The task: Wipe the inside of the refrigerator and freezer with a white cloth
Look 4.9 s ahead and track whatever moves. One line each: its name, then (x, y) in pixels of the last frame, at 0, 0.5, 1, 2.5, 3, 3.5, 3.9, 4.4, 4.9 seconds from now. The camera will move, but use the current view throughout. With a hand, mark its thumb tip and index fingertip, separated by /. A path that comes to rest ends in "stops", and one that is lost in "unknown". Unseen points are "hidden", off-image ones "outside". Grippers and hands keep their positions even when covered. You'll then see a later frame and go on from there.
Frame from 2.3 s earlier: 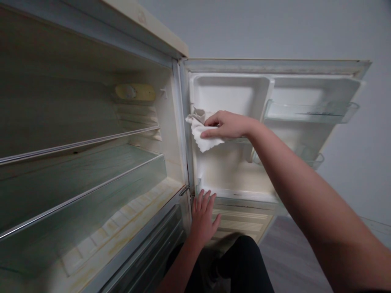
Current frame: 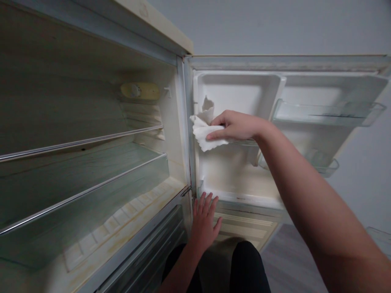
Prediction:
white cloth: (206, 130) (208, 115) (215, 118) (244, 135) (229, 142) (204, 138) (204, 113) (212, 112) (234, 117)
right hand: (207, 140)/(215, 141) (203, 126)/(214, 133) (211, 132)/(219, 141) (246, 146)/(240, 148) (231, 140)/(223, 140) (192, 131)/(197, 130) (191, 119)/(193, 109) (208, 114)/(216, 95) (223, 119)/(231, 106)

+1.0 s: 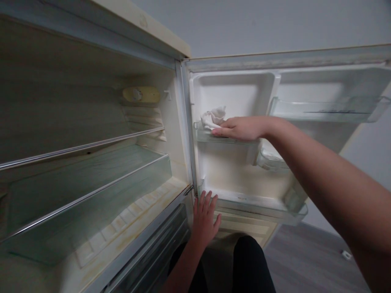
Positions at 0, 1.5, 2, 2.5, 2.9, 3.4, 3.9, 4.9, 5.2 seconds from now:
white cloth: (213, 119) (242, 135) (227, 143) (203, 139) (202, 114) (210, 113) (233, 116) (223, 126) (219, 120)
right hand: (208, 134)/(218, 141) (244, 146)/(239, 148) (229, 140)/(221, 140) (190, 133)/(196, 131) (189, 121)/(192, 110) (206, 115)/(214, 95) (221, 119)/(229, 105) (229, 126)/(227, 131) (223, 126)/(218, 130)

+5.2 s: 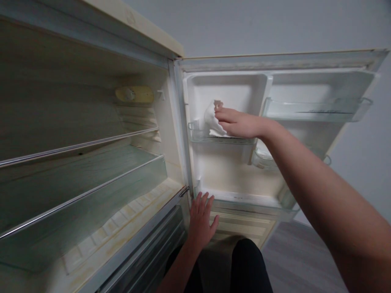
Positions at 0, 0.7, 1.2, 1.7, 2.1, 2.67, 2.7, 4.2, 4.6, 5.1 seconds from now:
white cloth: (213, 120) (200, 128) (230, 123) (198, 124) (203, 126) (231, 132) (232, 132) (211, 125) (201, 125) (194, 131)
right hand: (217, 125)/(212, 130) (193, 127)/(201, 135) (199, 128)/(195, 128) (191, 140)/(189, 126) (202, 140)/(192, 135) (239, 146)/(228, 141) (240, 146)/(230, 142) (196, 141)/(189, 130) (186, 140)/(181, 130) (191, 156)/(181, 150)

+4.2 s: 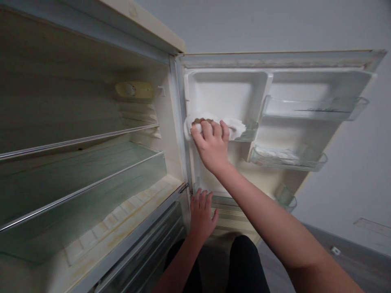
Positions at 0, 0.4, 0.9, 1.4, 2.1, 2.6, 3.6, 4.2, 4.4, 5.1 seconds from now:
white cloth: (211, 122) (201, 122) (194, 127) (190, 144) (198, 146) (224, 154) (201, 122) (215, 54) (225, 93) (202, 104)
right hand: (196, 138)/(189, 127) (187, 136)/(182, 127) (191, 152)/(181, 147) (190, 154)/(186, 148) (198, 138)/(197, 138) (238, 140)/(232, 137) (207, 131)/(207, 119) (228, 80)/(225, 79) (233, 92)/(232, 89) (208, 119)/(203, 110)

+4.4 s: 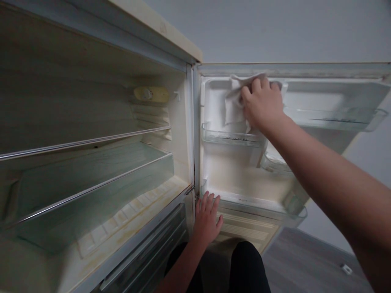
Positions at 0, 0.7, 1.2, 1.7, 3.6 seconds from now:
white cloth: (239, 99) (216, 109) (234, 103) hidden (292, 104)
right hand: (247, 98)/(246, 95) (220, 123)/(215, 114) (255, 112)/(247, 106) unknown

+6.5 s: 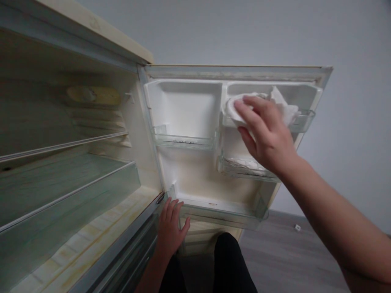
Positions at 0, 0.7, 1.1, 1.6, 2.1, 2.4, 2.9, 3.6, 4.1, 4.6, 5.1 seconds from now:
white cloth: (269, 107) (239, 113) (237, 114) (293, 120) (260, 134) (240, 143) (280, 140) (236, 149) (233, 154) (244, 155) (254, 157)
right hand: (246, 130)/(233, 102) (239, 147)/(231, 131) (240, 130)/(237, 111) (294, 139)/(291, 126) unknown

